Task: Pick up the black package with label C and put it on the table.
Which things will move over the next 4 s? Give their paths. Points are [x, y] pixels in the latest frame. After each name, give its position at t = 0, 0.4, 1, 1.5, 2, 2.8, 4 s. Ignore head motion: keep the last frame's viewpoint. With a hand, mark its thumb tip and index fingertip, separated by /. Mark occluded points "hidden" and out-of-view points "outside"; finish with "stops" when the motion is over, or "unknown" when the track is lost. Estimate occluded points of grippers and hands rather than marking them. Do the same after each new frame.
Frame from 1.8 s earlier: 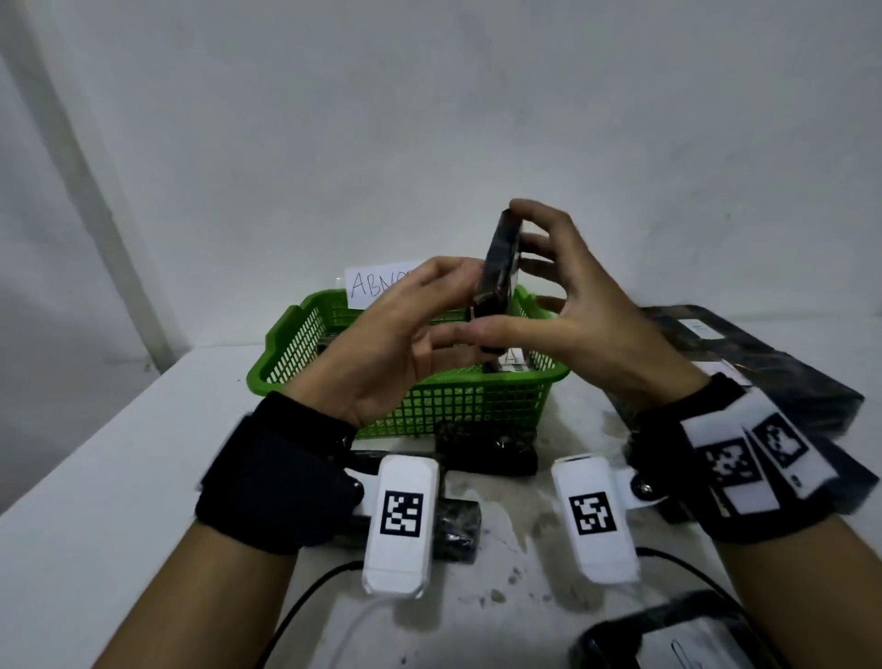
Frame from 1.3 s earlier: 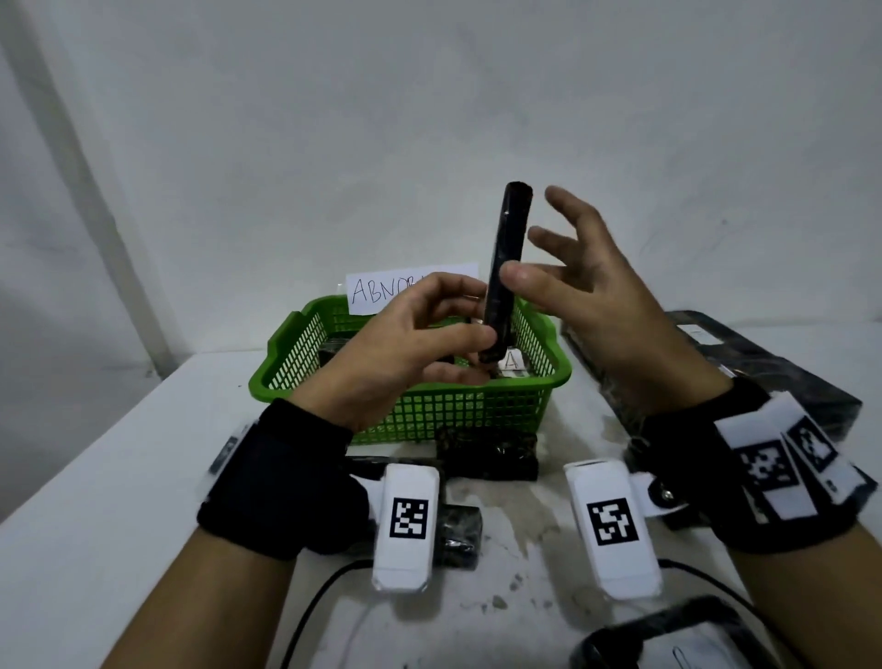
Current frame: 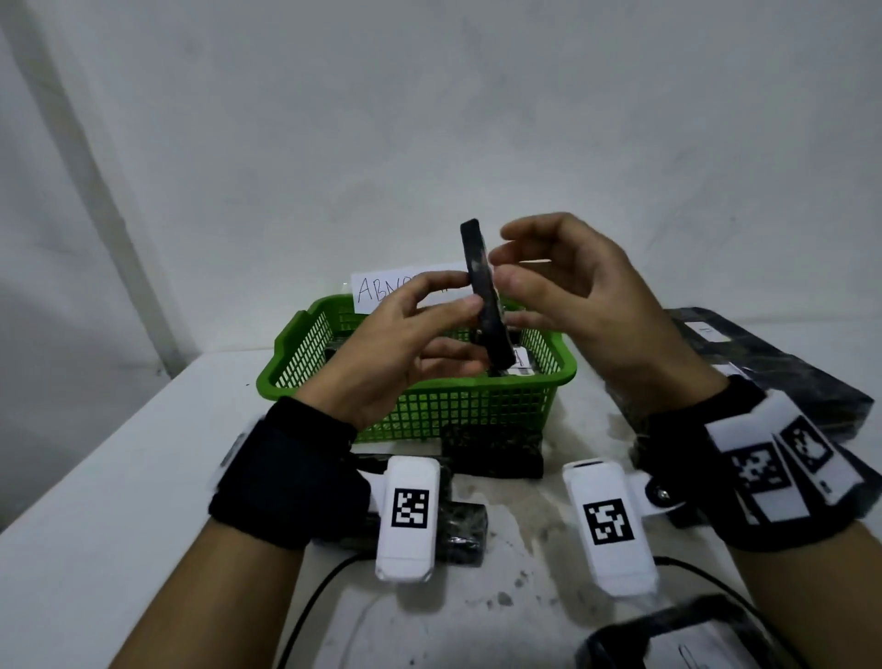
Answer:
flat black package with white B label: [487, 294] [521, 305] [496, 308] [626, 308] outside outside hidden
thick black wrapped package with white letter label: [682, 644] [682, 644] [682, 644] [682, 644] [682, 644] [682, 644] [396, 313]
left hand: [479, 300]/[481, 280] [514, 346]/[513, 299] [486, 354]/[480, 293] [636, 351]/[616, 304] [854, 472]/[827, 443] [818, 436]/[818, 414] [379, 304]/[384, 289]
right hand: [495, 276]/[499, 243] [504, 288]/[516, 256] [501, 284]/[496, 284] [652, 272]/[619, 246] outside [856, 388]/[866, 394] [413, 334]/[438, 261]

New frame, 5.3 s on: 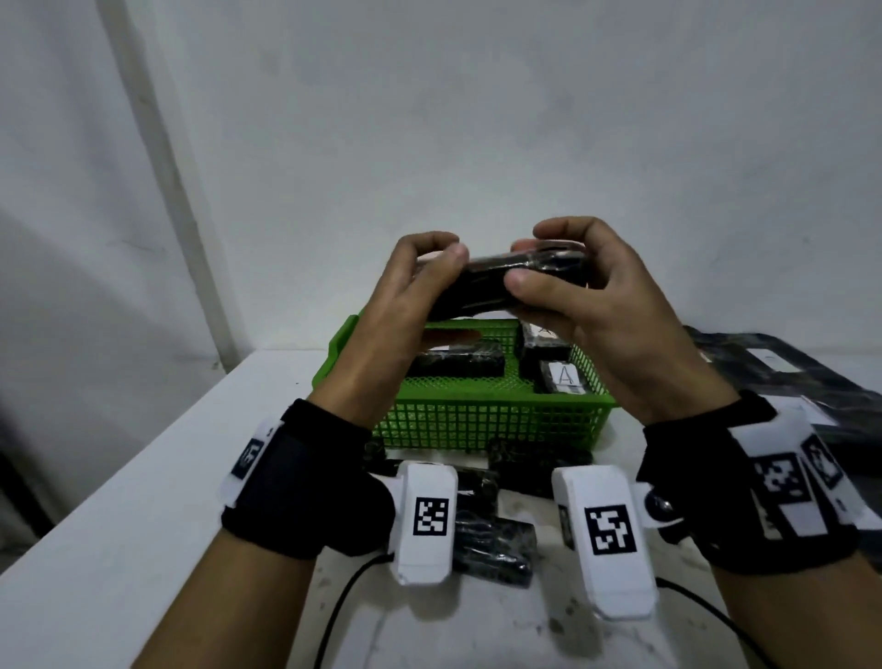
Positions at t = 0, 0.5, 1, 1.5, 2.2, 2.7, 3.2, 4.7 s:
thick black wrapped package with white letter label: [510, 280] [517, 288] [513, 297] [492, 285] [495, 281] [503, 286] [527, 283] [525, 301]
left hand: [458, 247]/[468, 245] [498, 305]/[486, 257] [485, 285]/[470, 296] [473, 295]/[465, 239] [473, 276]/[464, 229] [469, 251]/[499, 271] [503, 323]/[501, 283] [518, 333]/[501, 292]
right hand: [505, 272]/[529, 231] [514, 295]/[537, 252] [523, 277]/[524, 278] [498, 285]/[512, 226] [503, 308]/[545, 232] [489, 344]/[522, 205] [526, 276]/[528, 235] [522, 297]/[539, 231]

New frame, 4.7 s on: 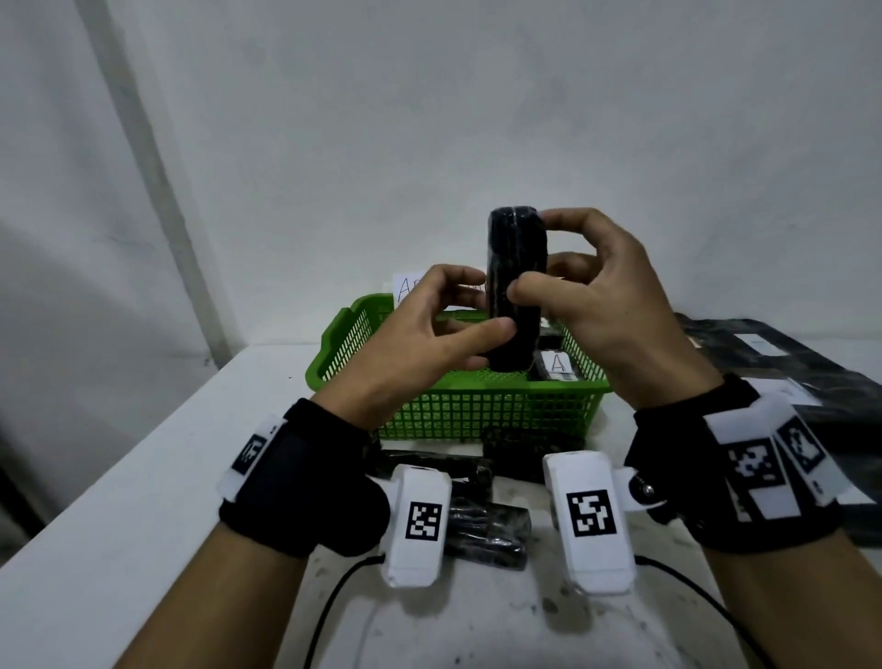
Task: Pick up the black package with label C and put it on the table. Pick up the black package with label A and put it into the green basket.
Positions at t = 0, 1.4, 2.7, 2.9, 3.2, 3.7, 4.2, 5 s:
thick black wrapped package with white letter label: [515, 287] [812, 421] hidden hidden hidden hidden hidden hidden
long black package with yellowish A label: [466, 532] hidden [439, 534] [442, 470] [449, 316] [521, 280] [517, 278] [518, 263]
left hand: [509, 319]/[492, 280] [756, 410]/[704, 382] [425, 536]/[431, 498] [414, 493]/[422, 441] [410, 317]/[400, 290] [483, 292]/[460, 267] [465, 254]/[464, 255] [467, 263]/[454, 254]
right hand: [512, 283]/[528, 217] [791, 488]/[760, 375] [477, 565]/[473, 506] [478, 405]/[488, 432] [489, 303]/[494, 310] [529, 286]/[546, 259] [527, 276]/[558, 246] [525, 278]/[548, 216]

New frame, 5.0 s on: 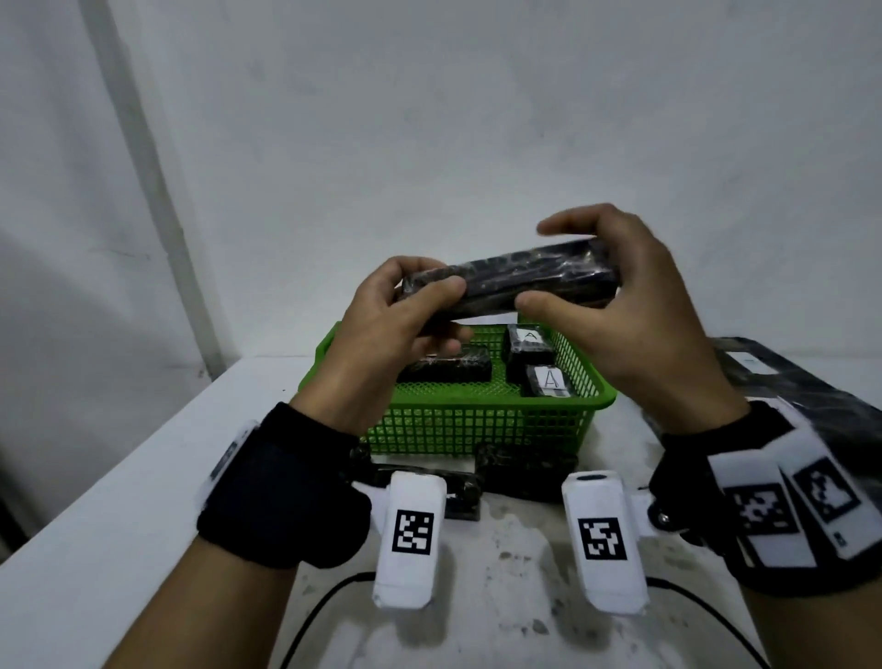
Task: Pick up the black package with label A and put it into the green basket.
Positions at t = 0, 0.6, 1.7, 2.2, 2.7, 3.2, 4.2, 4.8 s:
long black package with yellowish A label: [507, 281] [503, 282] [506, 276] [500, 296] [513, 306] [534, 305] [497, 292] [508, 293]
left hand: [459, 280]/[447, 271] [459, 282]/[438, 254] [449, 293]/[445, 262] [460, 304]/[442, 278] [455, 280]/[475, 258] [446, 267]/[486, 258] [482, 335]/[490, 303] [487, 355]/[480, 316]
right hand: [516, 296]/[538, 236] [516, 286]/[533, 250] [519, 289]/[537, 241] [523, 294]/[558, 263] [501, 304]/[515, 262] [532, 289]/[507, 282] [499, 288]/[519, 254] [542, 245]/[508, 265]

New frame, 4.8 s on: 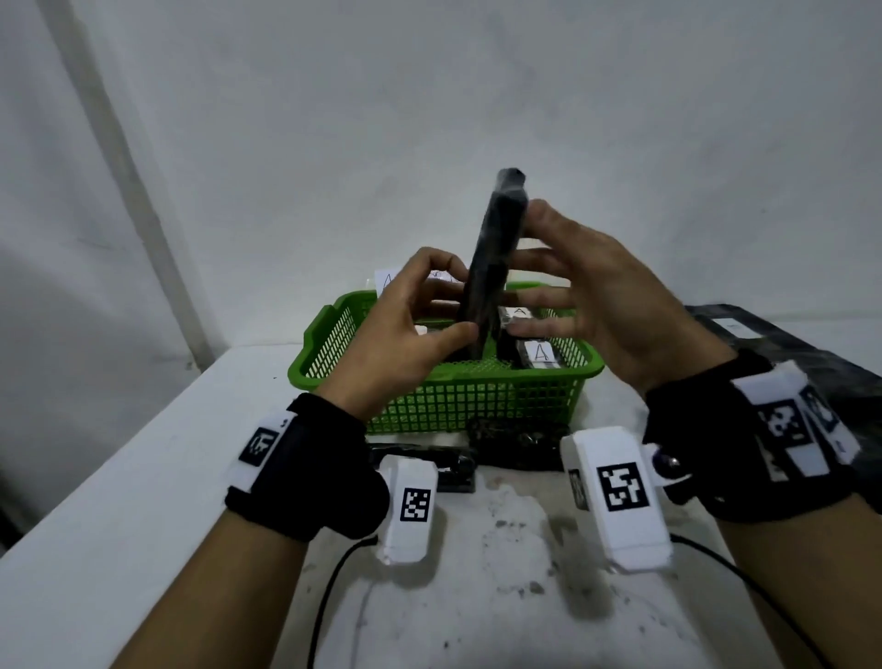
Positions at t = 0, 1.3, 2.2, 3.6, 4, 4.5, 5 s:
long black package with yellowish A label: [492, 262] [507, 269] [493, 284] [449, 288] [401, 304] [376, 366] [417, 362]
left hand: [475, 327]/[466, 288] [483, 336]/[492, 276] [457, 330]/[460, 301] [415, 291]/[401, 261] [337, 304]/[333, 295] [331, 312]/[340, 309] [351, 292]/[362, 285]
right hand: [524, 209]/[492, 234] [497, 281]/[508, 248] [528, 255]/[529, 267] [453, 326]/[457, 272] [415, 316]/[403, 288] [403, 377]/[394, 360] [368, 278]/[381, 283]

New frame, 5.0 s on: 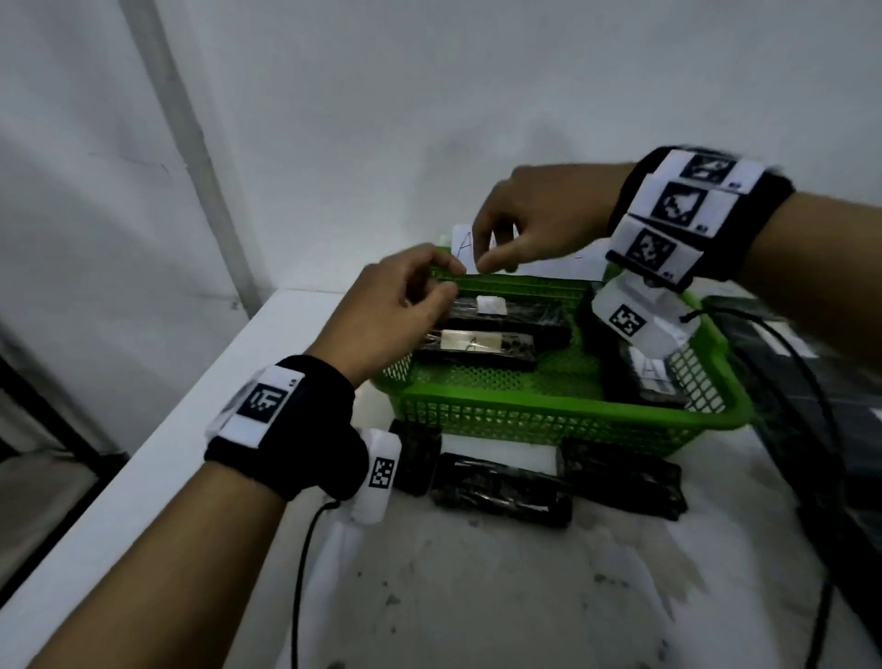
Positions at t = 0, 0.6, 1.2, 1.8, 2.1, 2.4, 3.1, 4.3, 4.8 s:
black package with white label and blue A: [502, 490] [492, 481] [556, 410] [607, 338] [652, 334] [656, 326] [652, 326] [648, 338] [660, 311]
left hand: [453, 281]/[468, 274] [484, 406]/[496, 420] [550, 447]/[530, 396] [606, 350]/[579, 323] [656, 352]/[629, 340] [661, 337]/[634, 332] [644, 333]/[643, 300] [656, 374]/[651, 347] [635, 327]/[629, 300]
right hand: [470, 259]/[479, 261] [531, 556]/[511, 487] [632, 383]/[618, 409] [636, 361]/[655, 330] [682, 353]/[708, 350] [692, 348]/[733, 331] [699, 355]/[720, 325] [687, 364]/[707, 328] [695, 371]/[739, 309]

